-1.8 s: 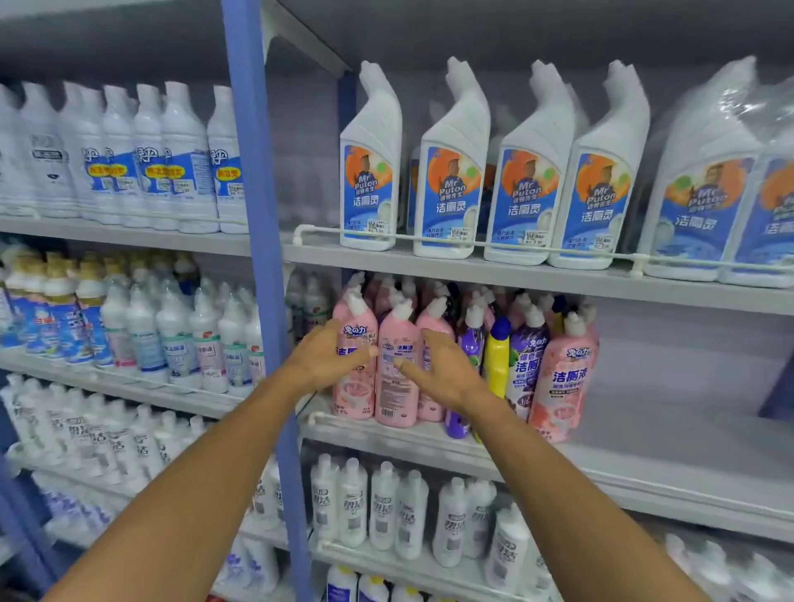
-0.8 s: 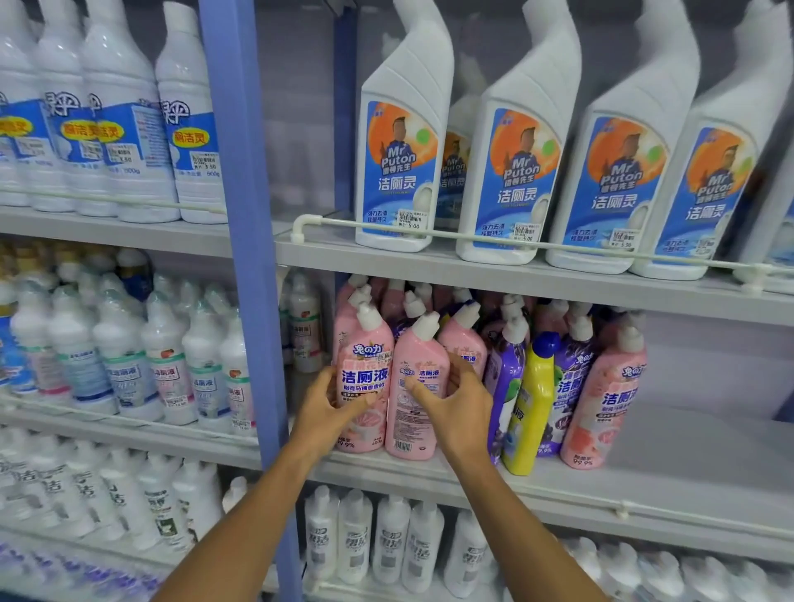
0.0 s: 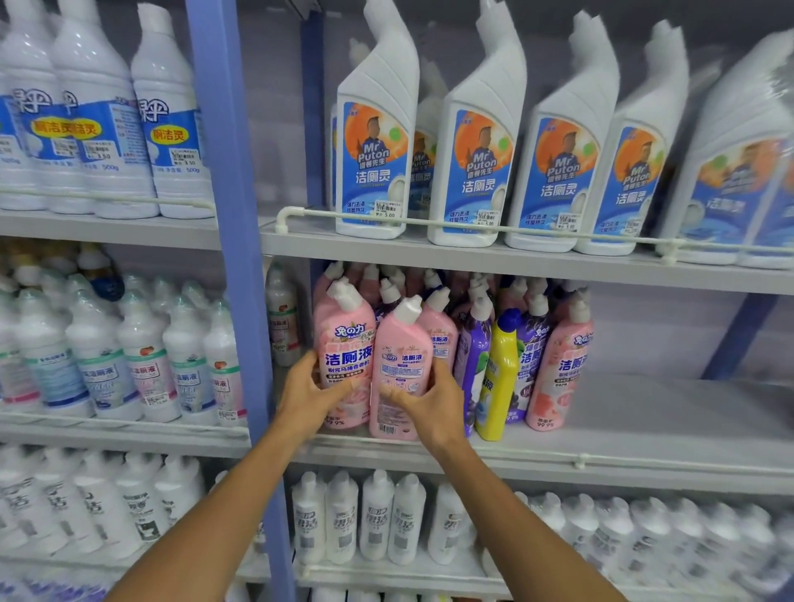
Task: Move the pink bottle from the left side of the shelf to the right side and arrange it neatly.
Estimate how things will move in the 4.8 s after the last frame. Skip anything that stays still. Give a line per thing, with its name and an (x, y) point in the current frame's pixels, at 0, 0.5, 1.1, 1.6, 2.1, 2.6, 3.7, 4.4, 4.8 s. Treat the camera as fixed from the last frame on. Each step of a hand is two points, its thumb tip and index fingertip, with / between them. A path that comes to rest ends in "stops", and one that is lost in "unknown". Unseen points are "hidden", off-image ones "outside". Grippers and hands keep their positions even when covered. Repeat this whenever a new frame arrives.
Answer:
pink cleaner bottle: (345, 360) (459, 362) (692, 375) (699, 378) (706, 368) (701, 368) (692, 368) (681, 344) (677, 341)
pink cleaner bottle: (401, 372) (521, 369) (751, 382) (759, 386) (759, 378) (770, 377) (748, 375) (724, 347) (721, 345)
left hand: (363, 383)/(343, 355) (472, 394)/(455, 357) (706, 404)/(677, 375) (714, 399)/(685, 375) (717, 390)/(693, 366) (713, 391)/(685, 367) (704, 403)/(679, 381) (689, 367)/(663, 351) (681, 366)/(662, 354)
right hand: (381, 390)/(411, 369) (505, 389)/(529, 365) (745, 399)/(757, 378) (752, 397)/(766, 381) (762, 381)/(768, 370) (778, 371)/(767, 356) (748, 410)/(754, 394) (718, 369)/(725, 354) (716, 369)/(721, 356)

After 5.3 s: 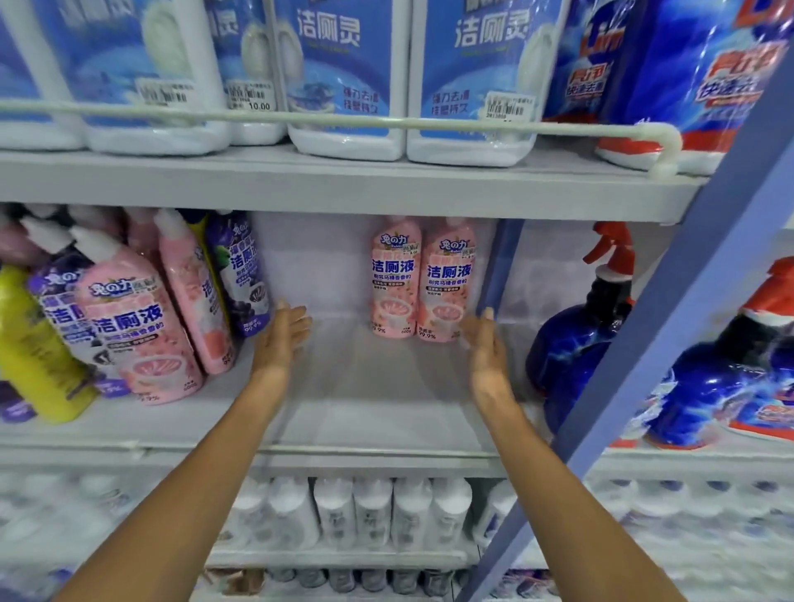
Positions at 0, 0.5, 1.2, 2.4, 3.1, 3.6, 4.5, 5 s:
pink cleaner bottle: (136, 323) (136, 323) (136, 323) (215, 325) (342, 307) (384, 297) (392, 287) (388, 283)
pink cleaner bottle: (196, 295) (196, 295) (196, 295) (275, 321) (410, 315) (451, 302) (446, 290) (448, 287)
left hand: (283, 301)/(306, 310) (92, 364)/(156, 367) (33, 299)/(45, 299) (209, 323)/(192, 293) (341, 341)/(327, 320) (385, 334)/(369, 308) (398, 322)/(379, 301) (345, 299)/(358, 311)
right hand: (488, 311)/(459, 313) (344, 349)/(325, 349) (165, 258)/(175, 266) (228, 291)/(273, 297) (372, 349)/(414, 323) (425, 343)/(447, 327) (417, 322)/(453, 315) (479, 323)/(462, 330)

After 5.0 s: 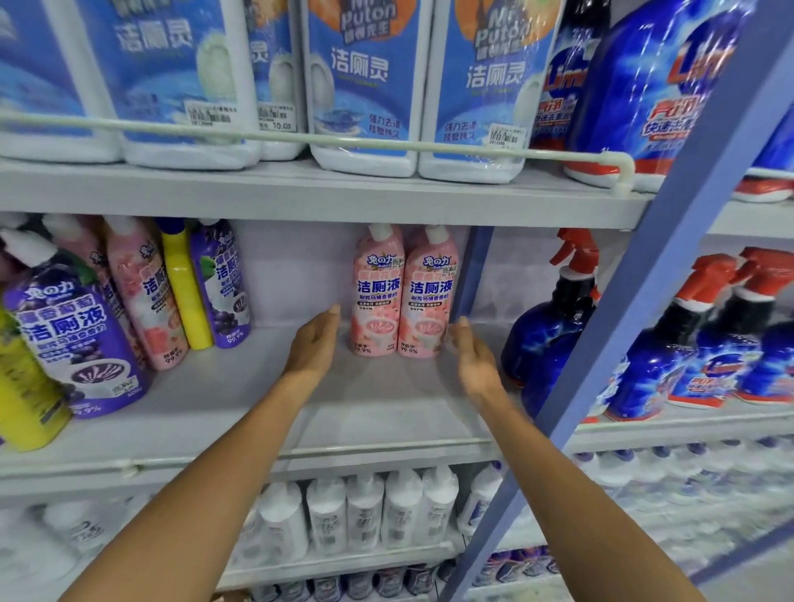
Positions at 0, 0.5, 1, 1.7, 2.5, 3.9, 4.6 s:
pink cleaner bottle: outside outside outside outside outside (264, 345) (333, 331)
pink cleaner bottle: outside outside outside outside outside (350, 339) (400, 334)
left hand: (337, 305)/(347, 316) (103, 356)/(158, 354) outside outside outside (274, 356)/(246, 317) (351, 343)/(310, 322)
right hand: (463, 321)/(446, 330) (382, 346)/(361, 348) (44, 372)/(34, 377) outside outside (328, 353)/(344, 330) (383, 347)/(407, 328)

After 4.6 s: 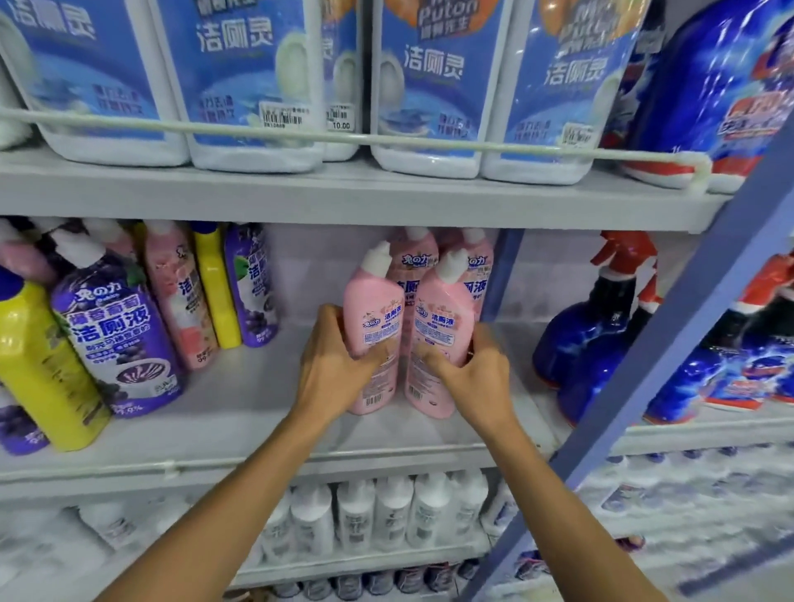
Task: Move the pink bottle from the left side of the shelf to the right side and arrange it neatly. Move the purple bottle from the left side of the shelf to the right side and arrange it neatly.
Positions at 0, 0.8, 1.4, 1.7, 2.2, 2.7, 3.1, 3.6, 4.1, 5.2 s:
pink cleaner bottle: (373, 333) (389, 335) (389, 333) (402, 325) (410, 311) (411, 307) (411, 304) (409, 312) stops
pink cleaner bottle: (440, 335) (443, 340) (452, 338) (470, 328) (470, 313) (470, 307) (470, 303) (453, 323) stops
purple cleaner bottle: (15, 422) (15, 422) (15, 422) (15, 422) (15, 422) (15, 422) (15, 422) (15, 422) (15, 422) outside
yellow bottle with blue cap: (47, 366) (47, 366) (47, 366) (47, 366) (47, 366) (47, 366) (47, 366) (47, 366) (47, 366) (24, 363)
left hand: (391, 345)/(349, 323) (412, 340)/(392, 296) (417, 364)/(382, 321) (418, 370)/(388, 332) (425, 356)/(396, 334) (422, 344)/(397, 329) (411, 338)/(399, 327) (310, 347)/(320, 363) outside outside
right hand: (423, 349)/(447, 329) (428, 338)/(449, 306) (431, 367)/(459, 327) (454, 366)/(478, 334) (456, 351)/(476, 333) (462, 341)/(472, 331) (464, 342)/(474, 330) (487, 351)/(472, 368) (218, 385)/(221, 376) (58, 307)/(116, 299)

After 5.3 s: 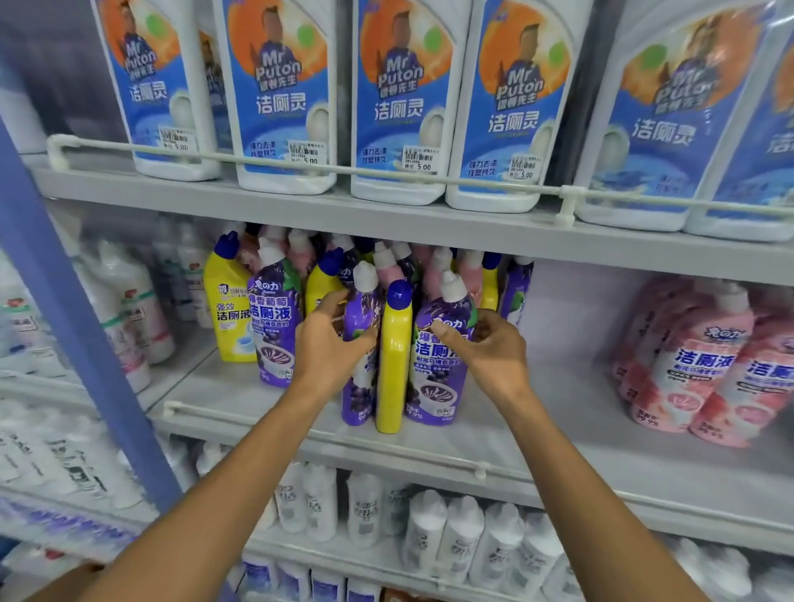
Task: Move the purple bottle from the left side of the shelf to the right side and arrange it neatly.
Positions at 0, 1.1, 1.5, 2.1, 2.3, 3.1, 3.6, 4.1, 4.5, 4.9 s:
purple cleaner bottle: (360, 348) (226, 336) (210, 331) stops
yellow bottle with blue cap: (393, 357) (266, 346) (250, 341) stops
purple cleaner bottle: (440, 351) (314, 340) (297, 338) stops
pink cleaner bottle: (388, 267) (388, 267) (388, 267) (388, 267) (388, 267) (397, 328) (414, 353) (411, 355) (492, 367) (696, 382)
pink cleaner bottle: (437, 273) (437, 273) (437, 273) (437, 273) (437, 273) (441, 332) (458, 358) (466, 370) (555, 382) (774, 404)
left hand: (373, 330)/(354, 294) (235, 324)/(219, 281) (220, 319)/(203, 283) (153, 354)/(203, 359) (251, 338)/(281, 344) (415, 290)/(399, 280) (441, 367)/(412, 326) (438, 380)/(408, 340) (519, 396)/(482, 352) (747, 411)/(659, 373)
right hand: (436, 324)/(459, 327) (289, 308)/(324, 308) (274, 308)/(306, 306) (454, 327)/(427, 328) (482, 306)/(461, 322) (443, 269)/(453, 283) (463, 320)/(458, 325) (441, 369)/(468, 355) (531, 389)/(552, 376) (747, 411)/(763, 404)

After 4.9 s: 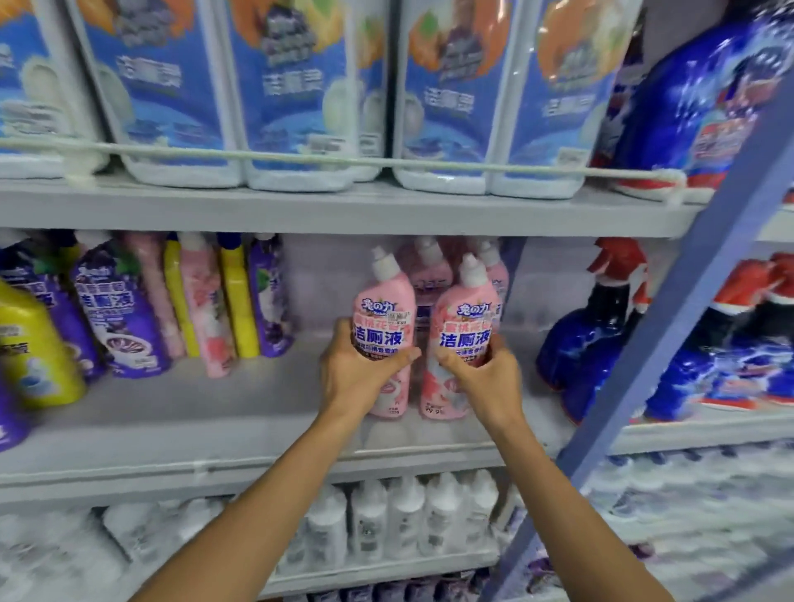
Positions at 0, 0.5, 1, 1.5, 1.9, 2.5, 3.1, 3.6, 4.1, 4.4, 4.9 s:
pink cleaner bottle: (383, 335) (427, 336) stops
pink cleaner bottle: (459, 341) (488, 339) (485, 334) (482, 330) (484, 332) (476, 338) stops
pink cleaner bottle: (207, 304) (207, 304) (207, 304) (207, 304) (207, 304) (207, 304) (207, 304) (201, 305) (227, 315) (263, 332) (268, 333)
purple cleaner bottle: (119, 307) (119, 307) (119, 307) (119, 307) (119, 307) (119, 307) (119, 307) (113, 307) (124, 307) (178, 312) (193, 309)
left hand: (420, 353)/(369, 331) (438, 380)/(413, 342) (443, 366)/(414, 343) (438, 367)/(415, 352) (440, 367)/(415, 357) (253, 353)/(269, 358) (67, 316)/(108, 338) (109, 267)/(93, 271) (140, 286)/(83, 258) (202, 295)/(170, 262) (123, 240)/(121, 256)
right hand: (436, 352)/(460, 342) (474, 375)/(494, 359) (478, 360)/(491, 349) (479, 371)/(482, 362) (476, 372)/(482, 357) (464, 375)/(460, 365) (254, 310)/(241, 323) (155, 284)/(195, 275) (211, 303)/(230, 299) (242, 320)/(255, 311) (242, 318)/(264, 305)

